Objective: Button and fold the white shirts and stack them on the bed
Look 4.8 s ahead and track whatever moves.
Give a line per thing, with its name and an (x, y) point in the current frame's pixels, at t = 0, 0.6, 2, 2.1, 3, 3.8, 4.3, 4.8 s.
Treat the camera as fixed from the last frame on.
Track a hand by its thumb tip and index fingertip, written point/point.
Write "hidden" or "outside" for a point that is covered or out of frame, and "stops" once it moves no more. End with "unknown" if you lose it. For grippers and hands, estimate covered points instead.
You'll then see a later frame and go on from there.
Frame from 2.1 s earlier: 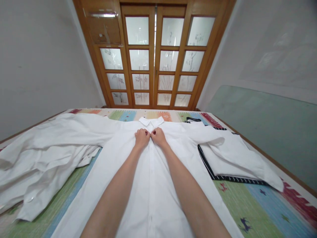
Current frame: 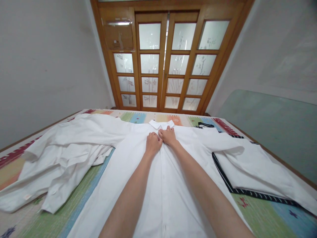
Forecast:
white short-sleeved collared shirt: (163, 172) (163, 170) (161, 180) (160, 181) (162, 180) stops
left hand: (159, 139)/(160, 141) (160, 139)/(160, 139) (158, 153)/(159, 145) (159, 154)/(161, 147) (159, 156)/(162, 151) (161, 154)/(162, 154) stops
right hand: (160, 133)/(161, 134) (160, 130)/(159, 130) (163, 154)/(162, 145) (163, 156)/(161, 146) (162, 152)/(166, 153) (165, 153)/(163, 153) stops

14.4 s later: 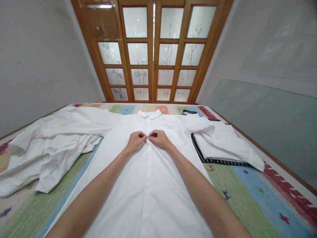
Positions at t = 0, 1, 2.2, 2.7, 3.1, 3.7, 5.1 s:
left hand: (146, 137)/(146, 139) (146, 137)/(146, 139) (145, 138)/(146, 136) (145, 138)/(148, 136) (145, 139)/(148, 138) (143, 138)/(146, 138) (144, 178)/(154, 166)
right hand: (149, 139)/(148, 138) (149, 139)/(148, 139) (148, 139)/(148, 140) (149, 139)/(148, 140) (152, 138)/(148, 139) (149, 139)/(147, 137) (159, 235)/(148, 193)

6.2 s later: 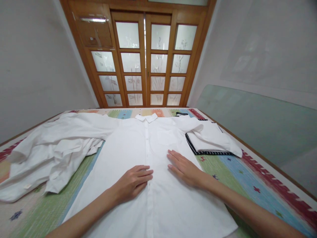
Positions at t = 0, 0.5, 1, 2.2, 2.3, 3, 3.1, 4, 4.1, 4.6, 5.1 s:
left hand: (146, 183)/(156, 179) (147, 187)/(155, 180) (148, 188)/(156, 182) (147, 188)/(156, 176) (147, 184)/(151, 166) (148, 185)/(154, 167) (149, 185)/(154, 167) (148, 161)/(152, 160) (148, 159)/(150, 159) (149, 155)/(149, 157) (150, 155)/(149, 157)
right hand: (169, 168)/(166, 157) (163, 144)/(164, 138) (166, 136)/(168, 131) (146, 131)/(145, 127) (147, 133)/(147, 128) (150, 149)/(148, 141) (151, 152)/(148, 143) (152, 154)/(153, 158) (153, 154)/(154, 157) (154, 156)/(153, 156) (151, 155)/(150, 158)

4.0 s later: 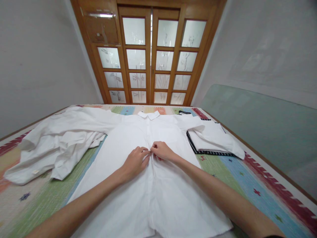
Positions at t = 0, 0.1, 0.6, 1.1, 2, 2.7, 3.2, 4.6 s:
left hand: (148, 157)/(152, 156) (147, 154)/(150, 154) (149, 151)/(149, 152) (149, 151)/(149, 152) (148, 151)/(147, 150) (149, 151)/(146, 150) (148, 151)/(146, 150) (147, 151)/(148, 153)

